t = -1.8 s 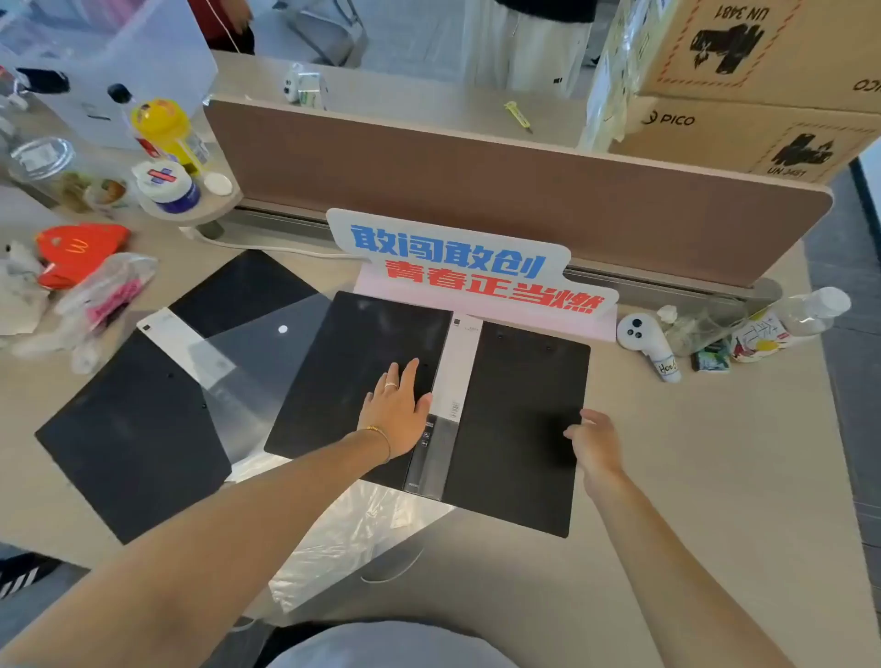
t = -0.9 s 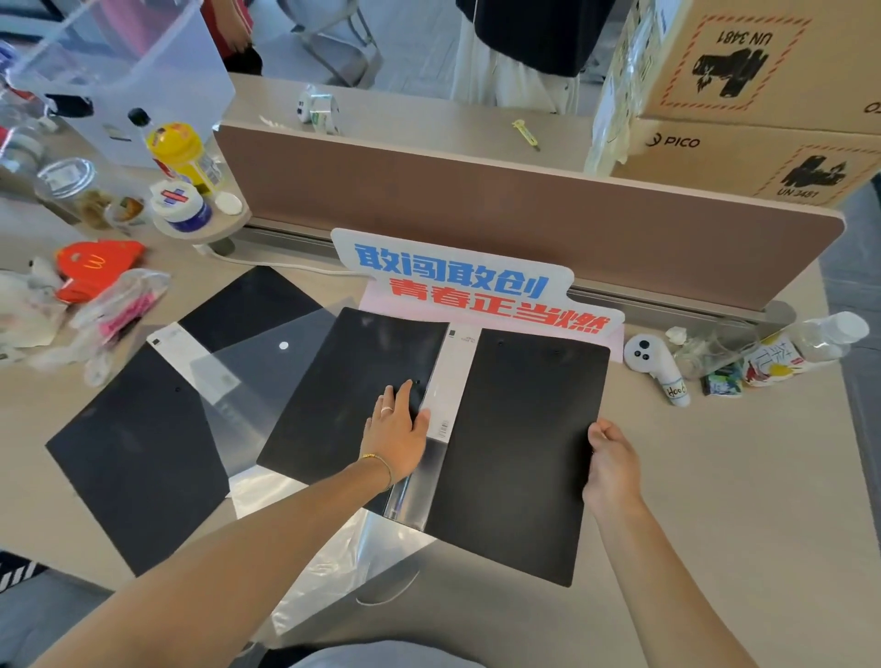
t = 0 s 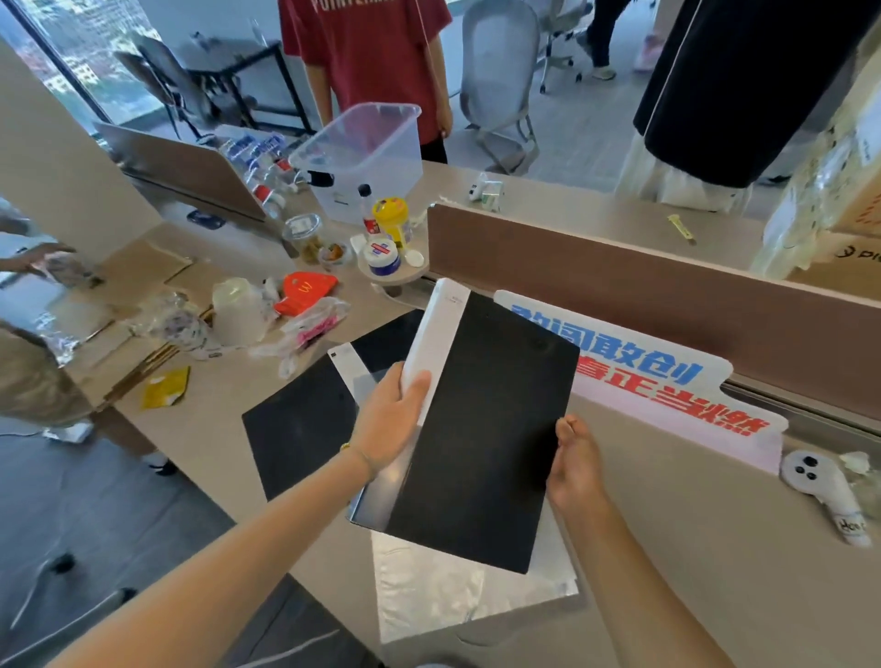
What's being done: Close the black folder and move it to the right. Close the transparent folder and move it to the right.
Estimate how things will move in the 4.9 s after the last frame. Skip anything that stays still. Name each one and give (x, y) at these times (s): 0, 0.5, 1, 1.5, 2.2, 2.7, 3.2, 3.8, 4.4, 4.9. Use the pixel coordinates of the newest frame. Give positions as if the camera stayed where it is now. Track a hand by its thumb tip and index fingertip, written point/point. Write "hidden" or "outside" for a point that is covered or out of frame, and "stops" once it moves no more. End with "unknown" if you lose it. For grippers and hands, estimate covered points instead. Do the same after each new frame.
black folder with white spine: (471, 427) (503, 424) (626, 508) (765, 648) outside (772, 656) stops
transparent folder with button: (447, 585) (447, 585) (447, 585) (447, 585) (447, 585) (447, 585) (447, 585) (423, 462) (419, 438) (415, 477)
left hand: (427, 373)/(424, 371) (455, 377)/(454, 367) (558, 444)/(558, 441) (696, 593)/(682, 549) (711, 617)/(680, 569) (674, 527)/(668, 482) (461, 471)/(452, 440) (357, 453)/(348, 437) (368, 441)/(368, 430) (384, 429)/(410, 426)
right hand: (554, 422)/(545, 413) (567, 427)/(584, 401) (703, 530)/(729, 480) (818, 664)/outside outside (781, 586)/(838, 553) (584, 487)/(605, 436) (504, 441)/(521, 414) (498, 421)/(510, 401) (537, 422)/(505, 440)

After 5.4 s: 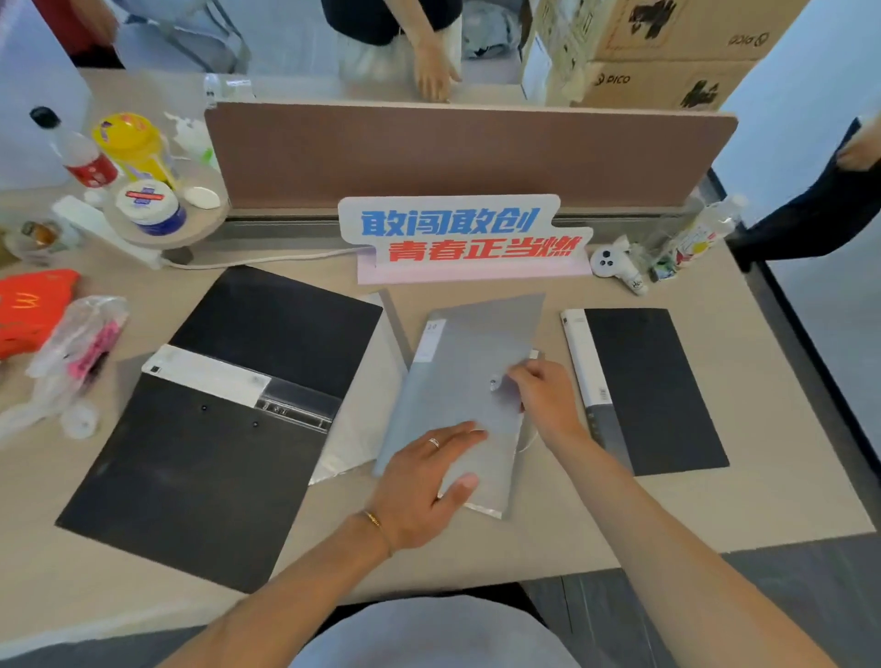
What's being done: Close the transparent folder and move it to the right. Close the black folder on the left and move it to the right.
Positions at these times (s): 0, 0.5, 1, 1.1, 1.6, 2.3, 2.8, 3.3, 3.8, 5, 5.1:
transparent folder with button: (465, 406) (475, 412) (468, 411) (472, 410) (493, 408) (600, 383) (658, 382) (654, 389) (648, 389) (627, 366) (627, 366)
left hand: (472, 468)/(480, 431) (418, 411)/(416, 394) (430, 383)/(418, 379) (437, 380)/(423, 375) (441, 380)/(438, 363) (519, 370)/(518, 362) (592, 376)/(587, 350) (594, 372)/(596, 360) (590, 377)/(593, 366) (422, 371)/(410, 348) (376, 387)/(362, 364)
right hand: (513, 373)/(508, 391) (535, 422)/(545, 389) (531, 437)/(528, 401) (531, 439)/(534, 403) (566, 401)/(554, 395) (653, 346)/(643, 337) (710, 362)/(714, 333) (700, 375)/(704, 352) (688, 383)/(679, 367) (513, 352)/(501, 322) (477, 359)/(465, 330)

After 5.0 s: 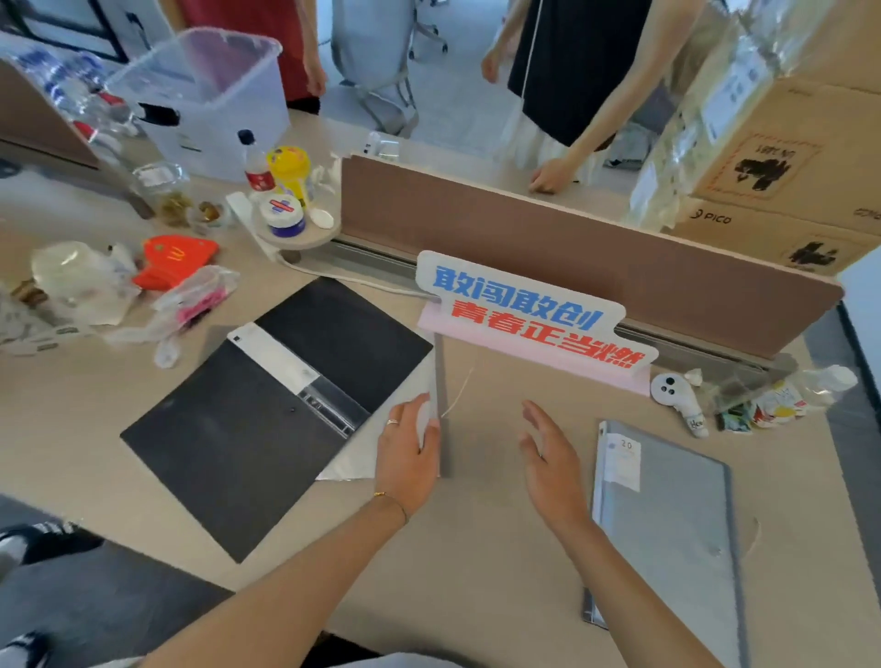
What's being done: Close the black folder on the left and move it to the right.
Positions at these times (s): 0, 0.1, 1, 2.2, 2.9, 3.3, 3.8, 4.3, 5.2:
black folder with white spine: (289, 393) (289, 393) (314, 400) (206, 328) (246, 361) (308, 364) (434, 371) (598, 453) (661, 540)
left hand: (430, 418)/(430, 394) (386, 416)/(383, 391) (265, 429)/(261, 416) (114, 382)/(95, 380) (146, 418)/(138, 381) (194, 395)/(193, 364) (354, 368)/(354, 347) (547, 425)/(547, 407) (625, 512)/(620, 499)
right hand: (524, 437)/(524, 404) (486, 430)/(487, 399) (372, 408)/(378, 401) (238, 398)/(227, 374) (368, 354)/(363, 367) (378, 333)/(372, 330) (497, 375)/(511, 348) (684, 491)/(699, 470) (750, 590)/(741, 558)

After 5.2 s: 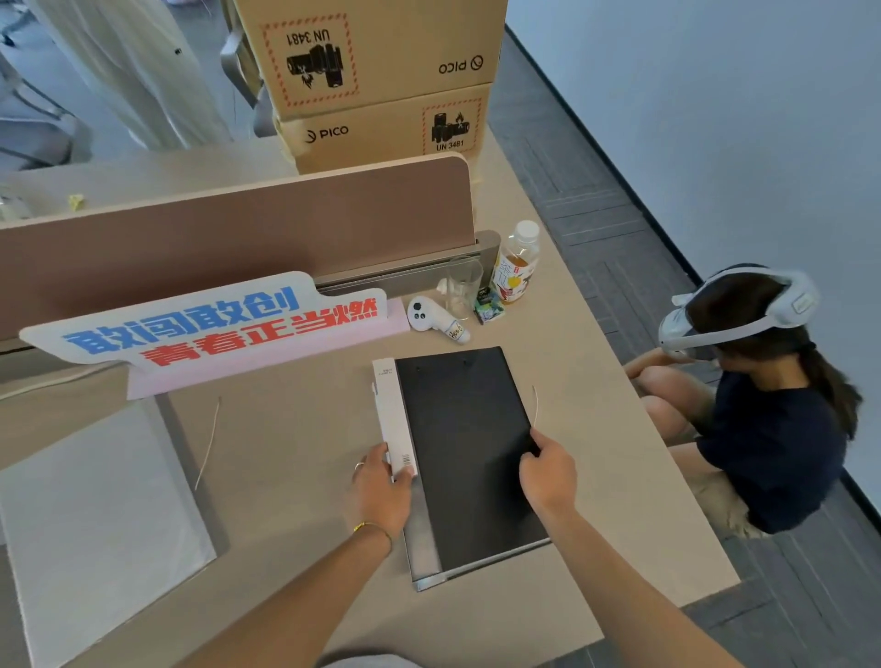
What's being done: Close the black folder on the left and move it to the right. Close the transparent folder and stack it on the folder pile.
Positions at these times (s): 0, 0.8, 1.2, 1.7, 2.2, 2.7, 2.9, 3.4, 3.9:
black folder with white spine: (463, 461) (433, 428) stops
transparent folder with button: (76, 537) (76, 537) (76, 537) (76, 537) (116, 541) (122, 541) (90, 545) (107, 522) (183, 489)
left hand: (406, 469)/(401, 457) (241, 467)/(237, 435) outside outside outside outside outside outside (24, 575)/(49, 543)
right hand: (534, 462)/(526, 433) (391, 437)/(387, 400) (165, 488)/(153, 448) outside outside outside outside outside (139, 476)/(116, 440)

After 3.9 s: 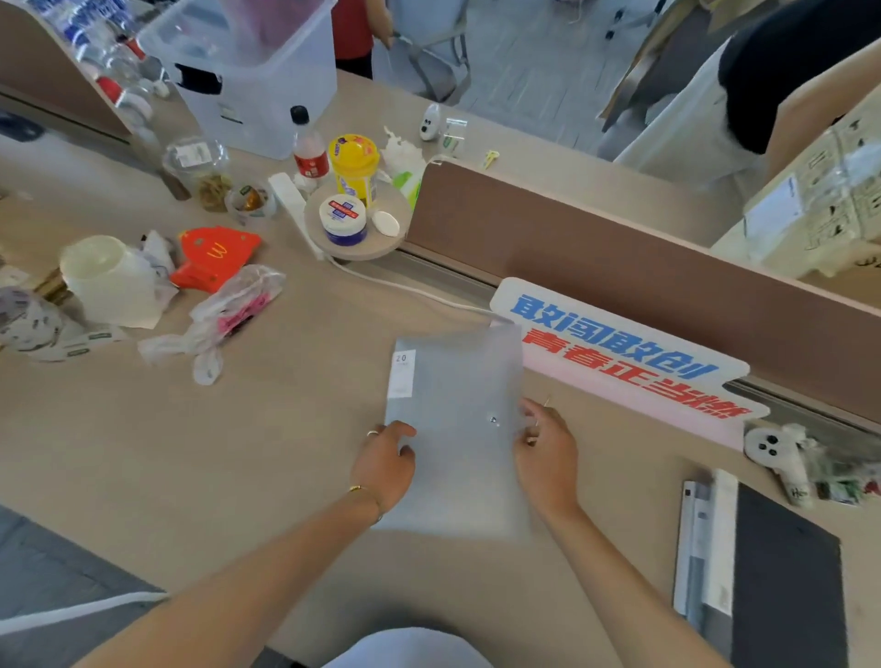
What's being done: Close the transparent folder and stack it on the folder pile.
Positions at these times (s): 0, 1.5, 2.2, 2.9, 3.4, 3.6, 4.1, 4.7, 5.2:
black folder with white spine: hidden hidden hidden hidden hidden hidden outside (767, 419) hidden
black folder with white spine: (778, 578) (778, 578) (778, 578) (778, 578) outside outside outside (782, 448) hidden
transparent folder with button: (454, 434) (490, 444) (684, 558) (700, 600) (697, 600) (697, 600) (710, 536) (671, 493) (546, 472)
left hand: (400, 449)/(417, 435) (436, 432)/(446, 425) (668, 532)/(677, 532) (723, 588)/(708, 546) (698, 550)/(676, 542) (786, 607)/(749, 582) (760, 589)/(757, 510) (669, 523)/(691, 491) (568, 430)/(557, 426)
right hand: (526, 444)/(520, 401) (581, 483)/(572, 480) (869, 661)/(843, 657) (868, 666)/(849, 640) (862, 660)/(851, 637) (845, 667)/(828, 648) outside (839, 550)/(819, 544) (676, 459)/(642, 458)

